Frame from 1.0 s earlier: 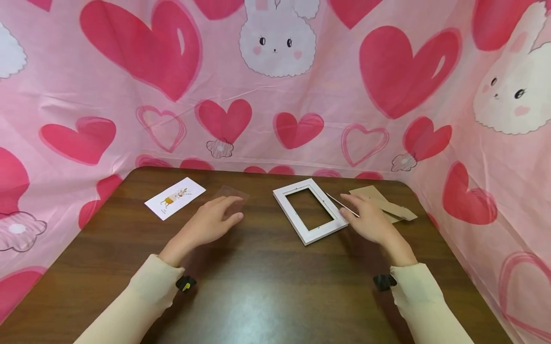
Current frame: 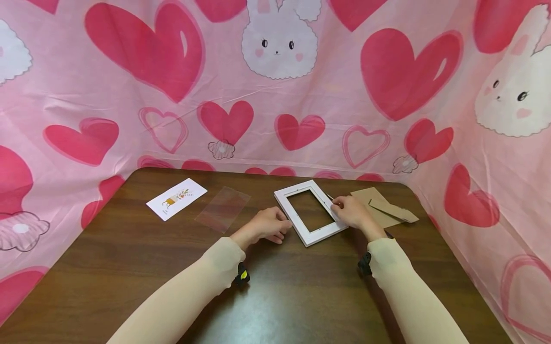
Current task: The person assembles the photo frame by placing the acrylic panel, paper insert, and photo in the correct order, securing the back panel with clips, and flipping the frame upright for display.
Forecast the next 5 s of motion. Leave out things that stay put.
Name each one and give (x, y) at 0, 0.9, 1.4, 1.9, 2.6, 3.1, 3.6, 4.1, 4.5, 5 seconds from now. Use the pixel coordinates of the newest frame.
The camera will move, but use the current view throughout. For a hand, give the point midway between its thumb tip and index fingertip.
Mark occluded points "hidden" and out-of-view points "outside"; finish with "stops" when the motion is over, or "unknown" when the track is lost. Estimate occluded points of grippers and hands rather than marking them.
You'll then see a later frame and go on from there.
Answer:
white photo frame: (310, 211) (306, 213) (300, 216) (295, 219) (286, 223) (282, 227) (278, 230) (277, 233) stops
left hand: (288, 225) (289, 227) (283, 231) (273, 228) (262, 231) (256, 235) (252, 239) (251, 241) stops
right hand: (333, 206) (328, 213) (321, 217) (314, 218) (306, 223) (302, 227) (300, 230) (295, 235) stops

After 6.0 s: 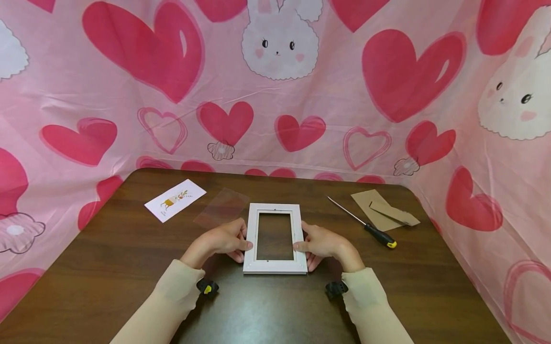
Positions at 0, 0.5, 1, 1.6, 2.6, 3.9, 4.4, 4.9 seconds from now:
left hand: (248, 246) (247, 246) (238, 226) (216, 207) (214, 211) (210, 206) (207, 202) (203, 200)

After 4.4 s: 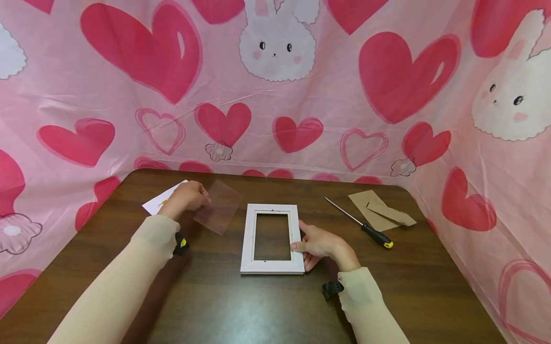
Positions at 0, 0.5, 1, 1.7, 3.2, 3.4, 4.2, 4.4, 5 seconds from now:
clear acrylic panel: (218, 207) (215, 207) (214, 201) (225, 208) (261, 230) (264, 231) (273, 235) stops
left hand: (205, 202) (201, 201) (202, 197) (212, 204) (246, 227) (248, 229) (256, 231) stops

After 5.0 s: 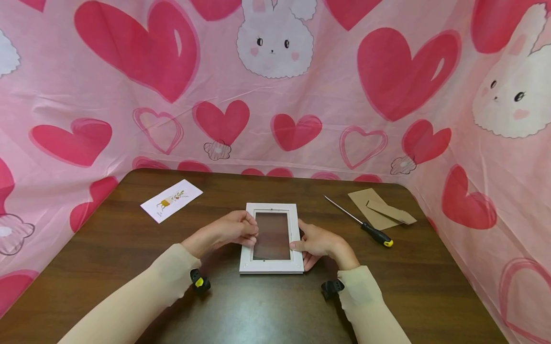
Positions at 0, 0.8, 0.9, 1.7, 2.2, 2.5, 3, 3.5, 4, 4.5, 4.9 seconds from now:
left hand: (256, 231) (254, 225) (255, 224) (256, 227) (256, 229) (256, 230) (256, 230) (257, 231) (257, 230) (226, 200) (192, 188)

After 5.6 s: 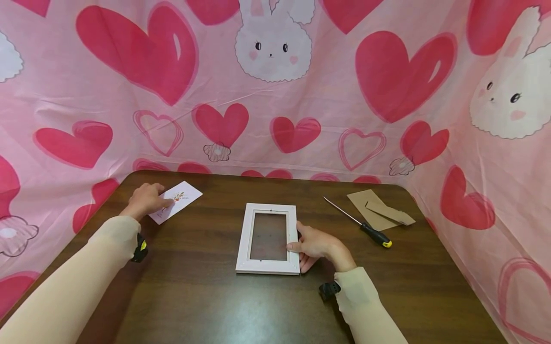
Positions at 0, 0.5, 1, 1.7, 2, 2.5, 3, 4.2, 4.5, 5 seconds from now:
photo with cartoon print: (172, 202) (172, 202) (172, 203) (173, 206) (173, 206) (175, 198) (179, 195) (251, 208) (257, 210) (261, 227)
left hand: (163, 197) (160, 198) (160, 200) (159, 205) (158, 205) (161, 191) (174, 186) (246, 207) (254, 208) (265, 212)

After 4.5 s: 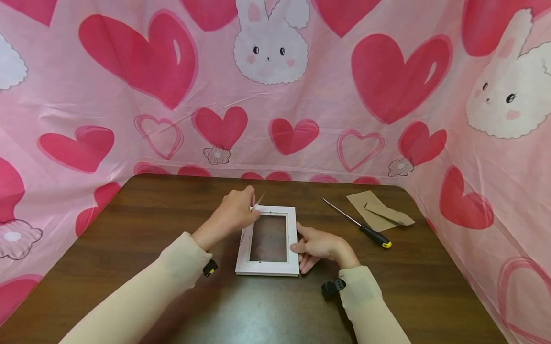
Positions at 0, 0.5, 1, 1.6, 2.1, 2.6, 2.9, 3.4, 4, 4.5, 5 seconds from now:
photo with cartoon print: (254, 211) (258, 228) (262, 231) (262, 231) (263, 234) (267, 234) stops
left hand: (253, 210) (264, 213) (269, 214) (270, 215) (274, 221) (276, 227) (280, 228) (278, 235) (278, 240) (278, 238) (255, 220)

